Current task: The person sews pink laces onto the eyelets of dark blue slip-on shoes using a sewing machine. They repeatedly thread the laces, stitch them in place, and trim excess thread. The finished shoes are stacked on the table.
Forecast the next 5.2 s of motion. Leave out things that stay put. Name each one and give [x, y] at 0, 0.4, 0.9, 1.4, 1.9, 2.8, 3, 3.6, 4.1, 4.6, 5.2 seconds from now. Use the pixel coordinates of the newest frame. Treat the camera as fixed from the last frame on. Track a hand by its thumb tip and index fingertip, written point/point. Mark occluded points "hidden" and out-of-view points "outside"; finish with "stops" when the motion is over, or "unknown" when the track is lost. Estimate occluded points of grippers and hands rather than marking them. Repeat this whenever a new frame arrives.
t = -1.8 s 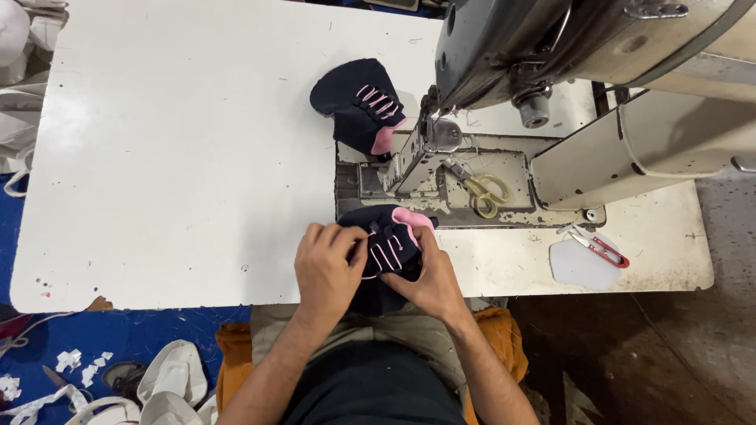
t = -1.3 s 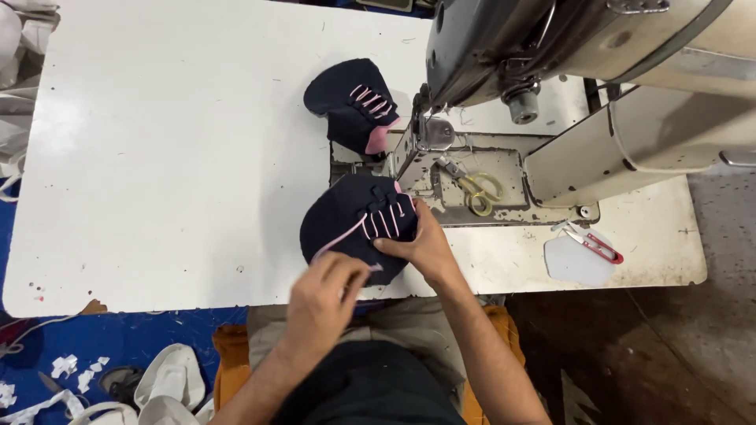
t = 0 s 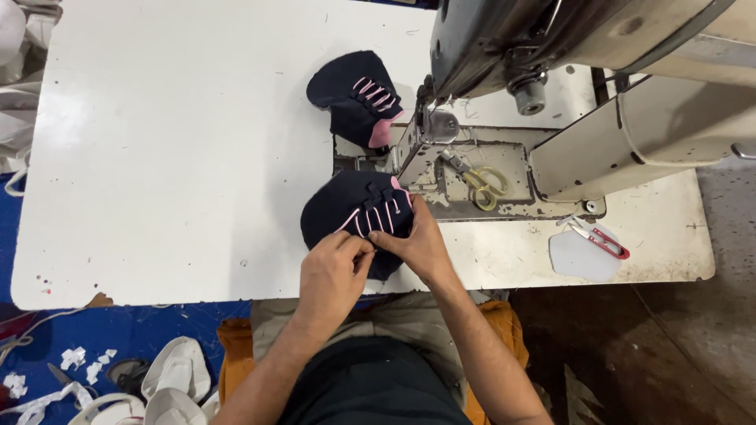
dark blue shoe upper with pink laces: [357, 222] [355, 222] [353, 226] [355, 253] [358, 251] [359, 228] [358, 234] [356, 234] [351, 230] [350, 228] [352, 222]
left hand: [372, 256]/[365, 254] [374, 254]/[368, 251] [382, 253]/[379, 249] [330, 175]/[333, 170] [332, 233]/[327, 232] [410, 285]/[407, 279] [383, 267]/[382, 260] [385, 263]/[382, 257] [377, 264]/[373, 259] [377, 262]/[373, 257] [389, 263]/[392, 246]
right hand: [372, 236]/[391, 202] [372, 235]/[390, 203] [391, 216]/[390, 207] [381, 245]/[391, 220] [371, 266]/[385, 228] [386, 238]/[397, 205] [393, 226]/[389, 211] [388, 229]/[390, 219] [388, 273]/[385, 211] [384, 266]/[381, 207] [401, 249]/[389, 205]

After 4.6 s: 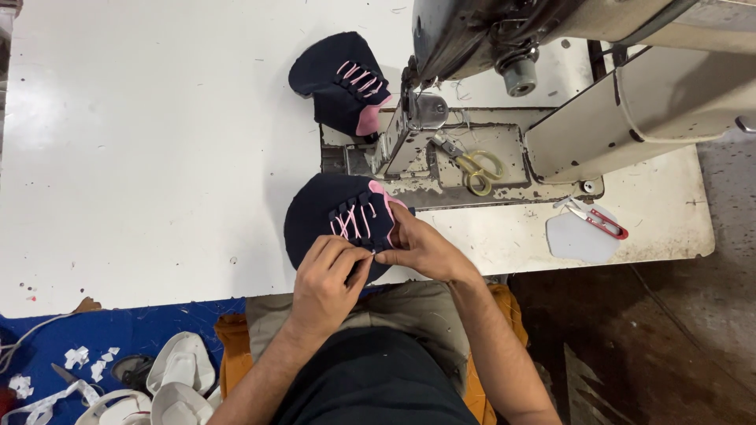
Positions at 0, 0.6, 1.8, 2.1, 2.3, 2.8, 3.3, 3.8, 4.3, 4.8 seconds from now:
dark blue shoe upper with pink laces: [340, 224] [342, 217] [369, 287] [367, 287] [366, 288] [366, 288] [365, 290] [364, 291] [363, 289] [394, 236]
left hand: [368, 259]/[364, 253] [381, 259]/[383, 241] [363, 253]/[358, 227] [363, 260]/[366, 234] [368, 264]/[363, 239] [358, 263]/[366, 238] [362, 263]/[363, 239] [362, 264]/[362, 241] [364, 260]/[360, 239] [398, 184]/[386, 167]
right hand: [377, 261]/[372, 201] [394, 243]/[380, 198] [380, 260]/[382, 249] [382, 260]/[378, 245] [380, 261]/[377, 245] [383, 266]/[377, 251] [377, 264]/[380, 253] [377, 265]/[374, 252] [376, 261]/[377, 246] [412, 187]/[422, 148]

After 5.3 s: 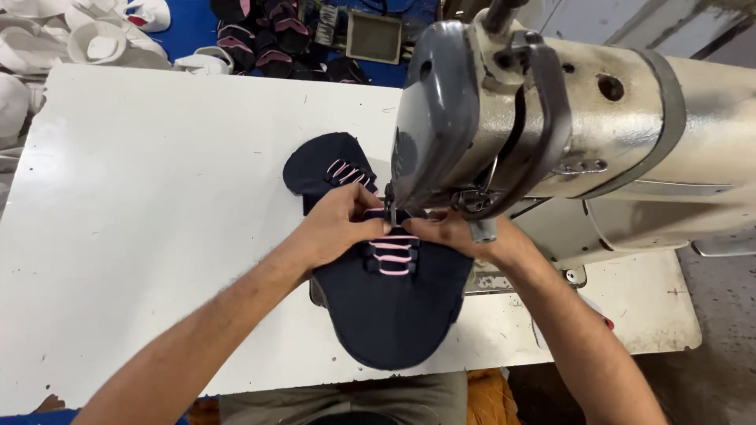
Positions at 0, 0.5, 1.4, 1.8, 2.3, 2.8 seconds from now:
scissors with yellowish handles: [455, 265] [455, 265] [455, 265] [455, 265] [455, 265] [472, 275]
left hand: [385, 229]/[377, 213] [382, 224]/[378, 211] [379, 241]/[373, 215] [381, 242]/[374, 217] [374, 219]/[368, 196] [399, 139]/[395, 129]
right hand: [408, 226]/[405, 208] [408, 222]/[401, 211] [608, 231]/[638, 215] [649, 233]/[713, 237] [549, 273]/[552, 248] [473, 284]/[475, 279]

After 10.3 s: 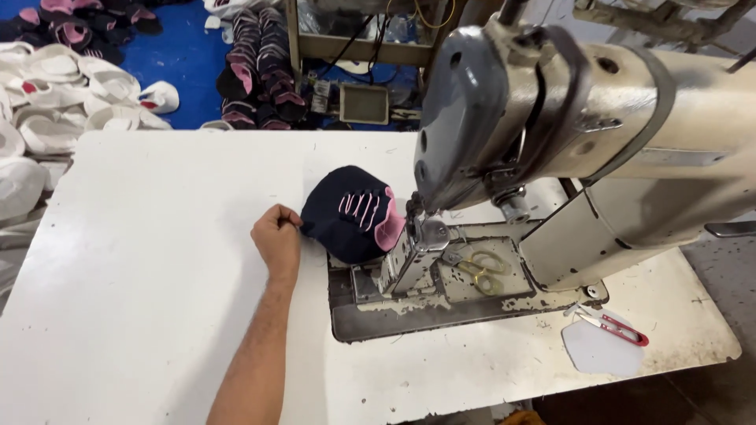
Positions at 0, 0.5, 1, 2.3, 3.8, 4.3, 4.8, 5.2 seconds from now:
dark blue shoe upper with pink laces: [352, 214] [351, 210] [348, 198] [350, 205] [350, 199] [360, 197] [316, 288] [359, 297]
left hand: [285, 225]/[297, 220] [284, 222]/[297, 217] [280, 223]/[291, 223] [287, 225]/[301, 222] [288, 220]/[303, 216] [327, 203]/[296, 198] [297, 342]/[291, 311] [330, 334]/[332, 309]

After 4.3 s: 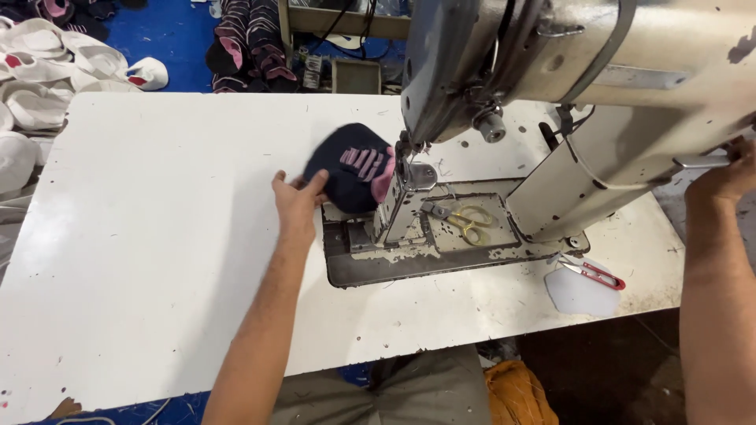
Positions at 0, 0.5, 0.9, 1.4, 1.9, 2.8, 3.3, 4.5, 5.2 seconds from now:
dark blue shoe upper with pink laces: [351, 168] [308, 246] [351, 256] [357, 269] [375, 280] [377, 266] [382, 277] [409, 295] [407, 304]
left hand: [319, 173]/[288, 171] [292, 297]/[285, 268] [324, 291]/[325, 268] [351, 299]/[341, 267] [381, 290]/[359, 288] [362, 286]/[348, 264] [370, 309]/[363, 268] [387, 282]/[382, 275] [394, 275]/[387, 272]

